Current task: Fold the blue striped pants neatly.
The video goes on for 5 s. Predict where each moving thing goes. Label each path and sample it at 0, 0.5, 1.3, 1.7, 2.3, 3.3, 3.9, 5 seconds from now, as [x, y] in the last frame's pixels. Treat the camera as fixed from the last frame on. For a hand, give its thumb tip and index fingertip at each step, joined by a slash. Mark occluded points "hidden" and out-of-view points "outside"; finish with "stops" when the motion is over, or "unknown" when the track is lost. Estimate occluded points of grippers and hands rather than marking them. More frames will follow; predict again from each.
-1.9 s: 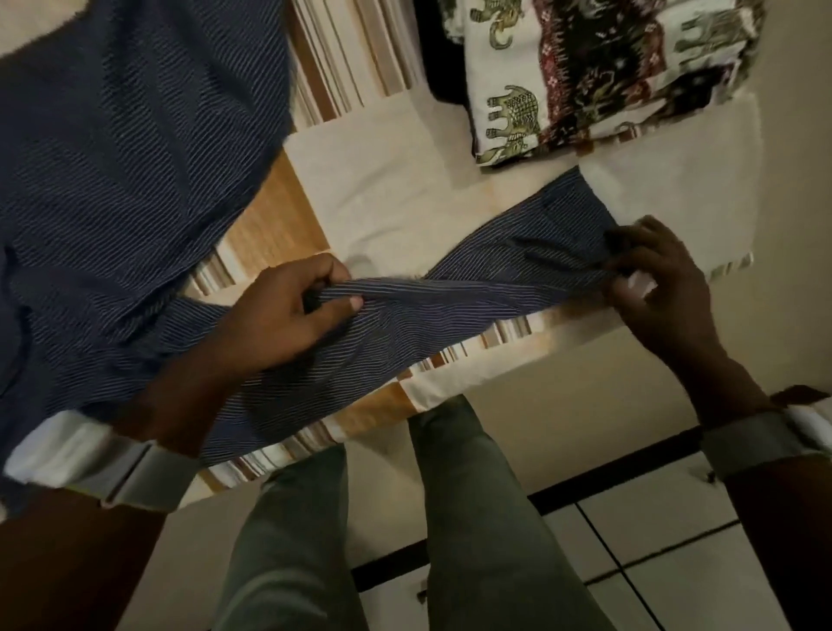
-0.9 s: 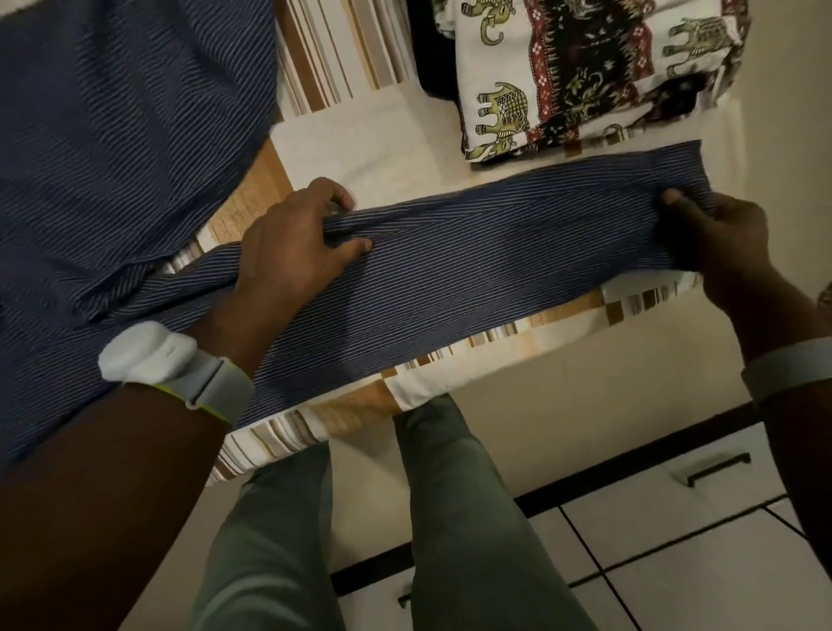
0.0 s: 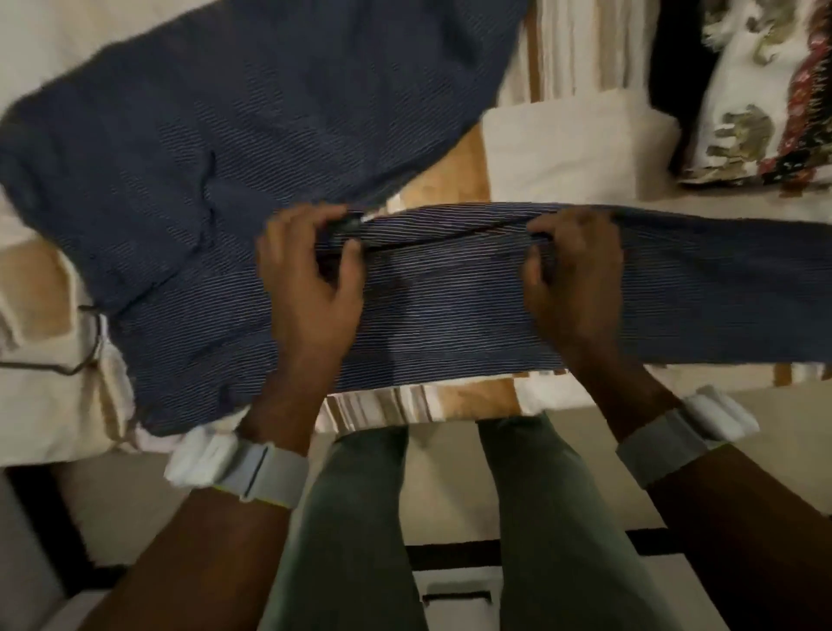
blue striped pants: [377, 221] [338, 226] [273, 246] [325, 208] [398, 168] [414, 165] [401, 185] [388, 201]
left hand: [349, 239]/[338, 217] [141, 350]/[146, 380] [110, 354]/[94, 346] [294, 181]/[286, 147] outside [536, 79]/outside [537, 91]/outside [597, 248]/[602, 194]
right hand: [537, 252]/[536, 229] [284, 368]/[291, 333] [274, 336]/[289, 331] [421, 198]/[426, 206] outside outside outside outside

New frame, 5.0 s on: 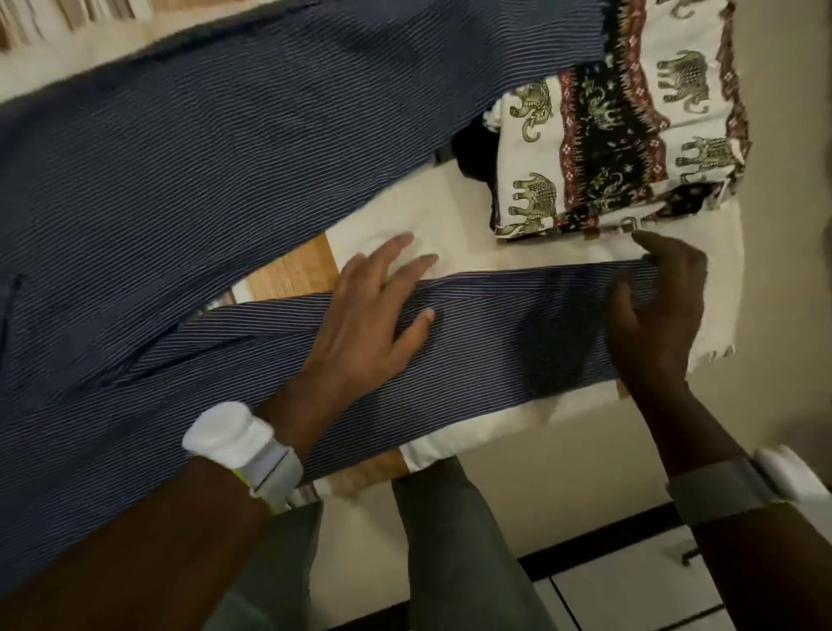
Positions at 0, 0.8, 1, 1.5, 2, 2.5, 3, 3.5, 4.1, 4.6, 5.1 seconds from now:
blue striped pants: [208, 293] [226, 284] [182, 290] [251, 411] [144, 473] [206, 427] [143, 482] [112, 484] [186, 438] [242, 410] [278, 406]
left hand: [430, 307]/[427, 257] [136, 162]/[43, 116] [39, 234]/[9, 194] [207, 536]/[197, 501] [4, 471]/[9, 460] outside outside outside outside [87, 515]/[17, 452] [395, 389]/[406, 361]
right hand: [622, 277]/[640, 237] [324, 93]/[332, 13] [340, 77]/[335, 57] [462, 399]/[451, 384] [296, 466]/[310, 437] outside outside outside [144, 444]/[137, 369] [256, 414]/[248, 351] [437, 309]/[477, 260]

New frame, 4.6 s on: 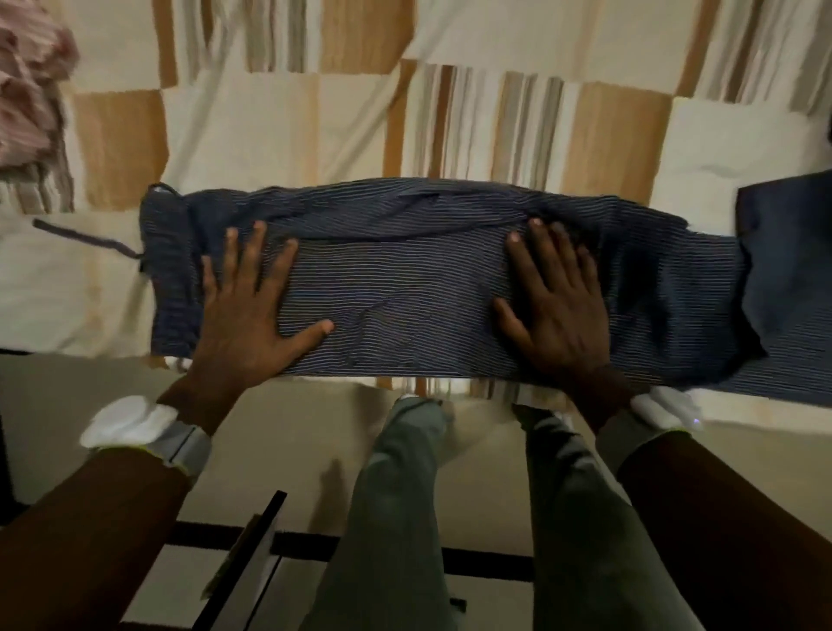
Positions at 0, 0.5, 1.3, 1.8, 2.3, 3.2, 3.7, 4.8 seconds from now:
blue striped pants: [487, 286] [531, 294] [617, 298] [692, 274] [715, 260] [683, 314] [552, 292] [514, 268]
left hand: [330, 320]/[290, 242] [682, 317]/[703, 294] [801, 339]/[822, 280] outside outside [671, 299]/[670, 280] [512, 160]/[477, 168] [247, 296]/[206, 243]
right hand: [499, 295]/[522, 232] [734, 260]/[798, 226] outside outside outside [756, 333]/[738, 321] [530, 269]/[521, 267] [306, 303]/[310, 242]

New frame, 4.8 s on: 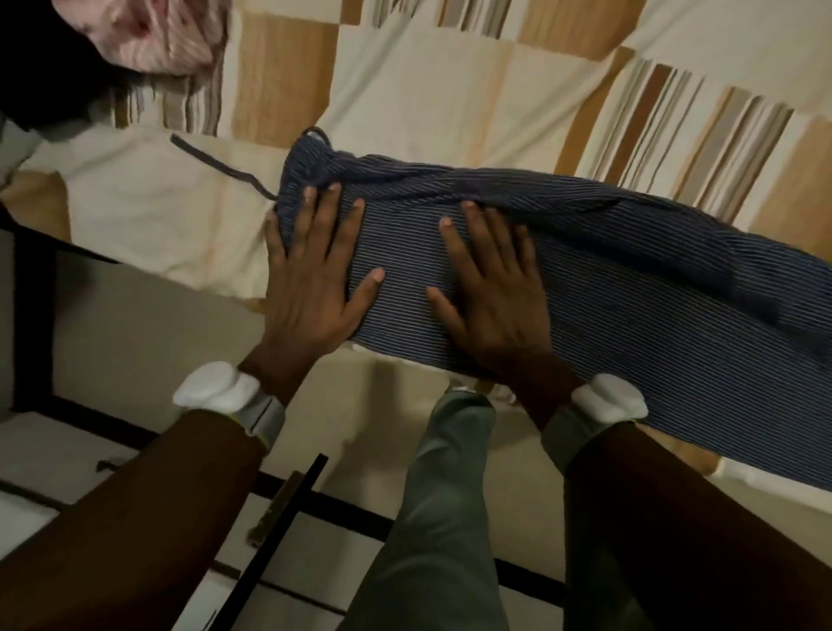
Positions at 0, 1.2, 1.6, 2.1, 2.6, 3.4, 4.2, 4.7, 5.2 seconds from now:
blue striped pants: [630, 306] [630, 306] [630, 306] [630, 306] [689, 303] [542, 284] [565, 284] [581, 291] [600, 293]
left hand: [377, 263]/[351, 198] [794, 431]/outside outside outside outside [593, 303]/[594, 283] [618, 338]/[635, 265] [676, 362]/[683, 286] [660, 269]/[631, 241]
right hand: [436, 285]/[456, 222] outside outside outside outside [613, 345]/[611, 321] [723, 330]/[788, 286] [824, 372]/[831, 369] [801, 357]/[812, 340]

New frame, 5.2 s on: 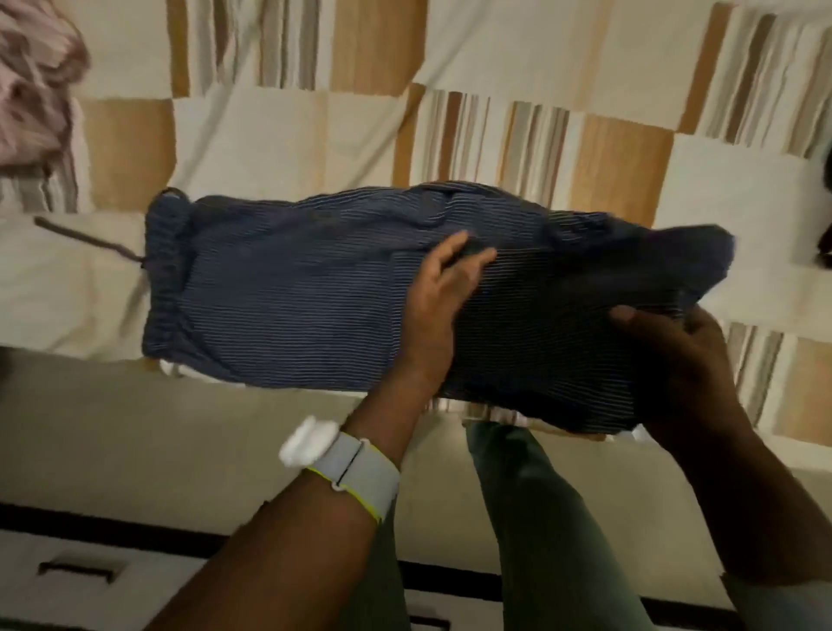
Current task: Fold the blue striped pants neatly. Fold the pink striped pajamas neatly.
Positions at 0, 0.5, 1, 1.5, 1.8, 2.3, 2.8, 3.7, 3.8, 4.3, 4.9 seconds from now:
blue striped pants: [429, 293] [292, 277] [266, 275] [266, 275] [288, 282] [427, 265] outside outside outside stops
left hand: [479, 263]/[469, 241] [221, 274]/[235, 261] [125, 228]/[99, 190] [187, 261]/[110, 224] [207, 279]/[174, 276] [326, 253]/[317, 227] outside outside outside [348, 250]/[328, 185] [180, 270]/[72, 238]
right hand: [606, 317]/[605, 301] [194, 341]/[203, 318] [214, 291]/[228, 250] [389, 202]/[454, 168] [375, 291]/[403, 278] [504, 270]/[481, 254] outside outside outside [440, 241]/[447, 182] outside

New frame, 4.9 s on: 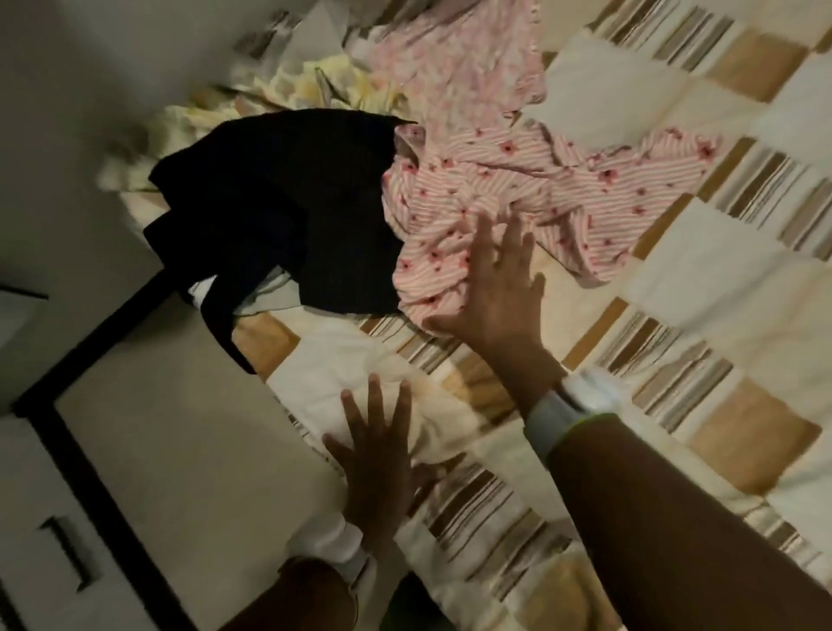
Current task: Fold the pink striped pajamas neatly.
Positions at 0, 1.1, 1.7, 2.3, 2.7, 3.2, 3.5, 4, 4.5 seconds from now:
pink striped floral pajamas: [514, 208] outside hidden hidden hidden hidden hidden hidden hidden
left hand: [456, 464]/[400, 383] outside unknown
right hand: [431, 316]/[488, 224] outside unknown

